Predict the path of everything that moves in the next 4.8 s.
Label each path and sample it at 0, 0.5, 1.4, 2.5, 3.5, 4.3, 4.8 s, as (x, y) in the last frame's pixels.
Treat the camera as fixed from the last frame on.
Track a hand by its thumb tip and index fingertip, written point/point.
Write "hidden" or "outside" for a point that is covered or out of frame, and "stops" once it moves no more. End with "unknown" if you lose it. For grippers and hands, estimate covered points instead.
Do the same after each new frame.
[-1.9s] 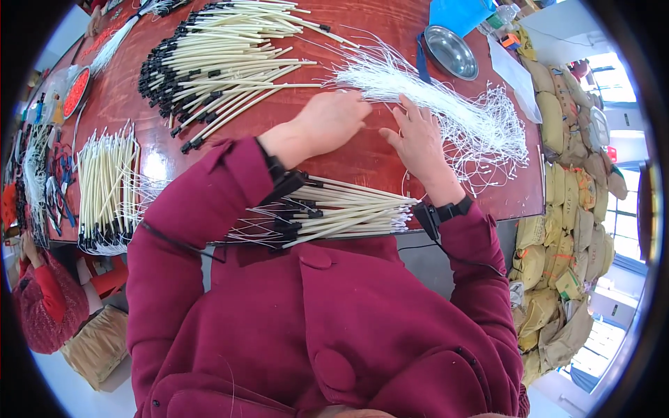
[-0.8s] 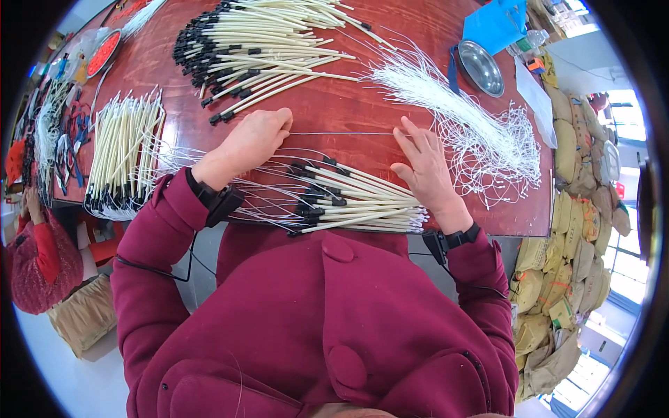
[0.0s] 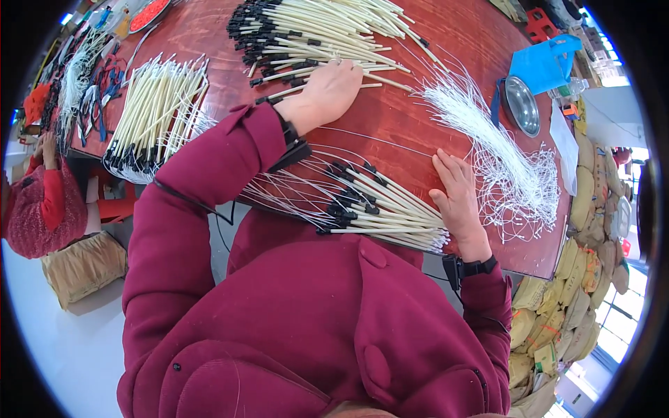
thin white string: (374, 138) (373, 137) (375, 135) (383, 130) (366, 128) (317, 142) (327, 147)
cream tube with black tip: hidden (257, 115) (257, 124) (270, 115) (366, 128) (385, 172) (408, 193)
left hand: (349, 86)/(350, 77) (277, 114)/(281, 111) (277, 121)/(280, 117) (291, 113)/(295, 110) (318, 98)/(322, 84) (259, 114)/(262, 106) (250, 111)/(252, 92)
right hand: (426, 191)/(438, 158) (427, 189)/(438, 157) (426, 186)/(438, 157) (428, 186)/(436, 160) (417, 172)/(427, 135) (415, 186)/(420, 180) (446, 199)/(458, 176)

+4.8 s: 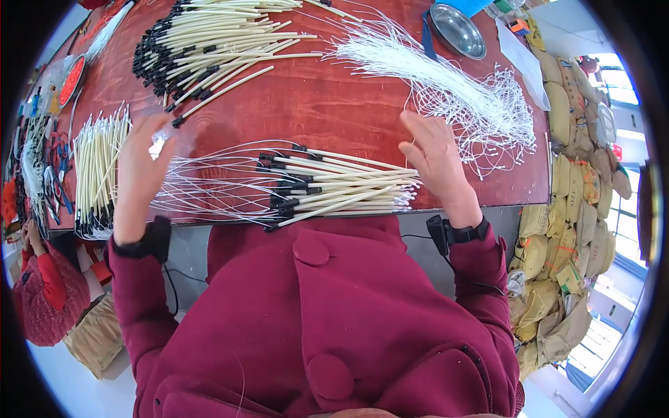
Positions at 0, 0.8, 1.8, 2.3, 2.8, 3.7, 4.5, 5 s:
thin white string: hidden (383, 97) (320, 116) (323, 115) (319, 114) (319, 114) (327, 117) (296, 113)
cream tube with black tip: (223, 91) (223, 91) (223, 91) (223, 91) (170, 150) (179, 145) (291, 114) (295, 115)
left hand: (171, 140)/(168, 121) (380, 131)/(381, 126) (234, 117)/(224, 117) (245, 81)/(246, 75) (192, 138)/(192, 135) (202, 133)/(202, 129) (268, 108)/(261, 96) (248, 116)/(245, 102)
right hand: (396, 152)/(402, 123) (390, 163)/(396, 135) (387, 144)/(399, 108) (386, 140)/(396, 108) (388, 138)/(397, 109) (385, 139)/(397, 108) (365, 140)/(370, 96) (334, 136)/(330, 117)

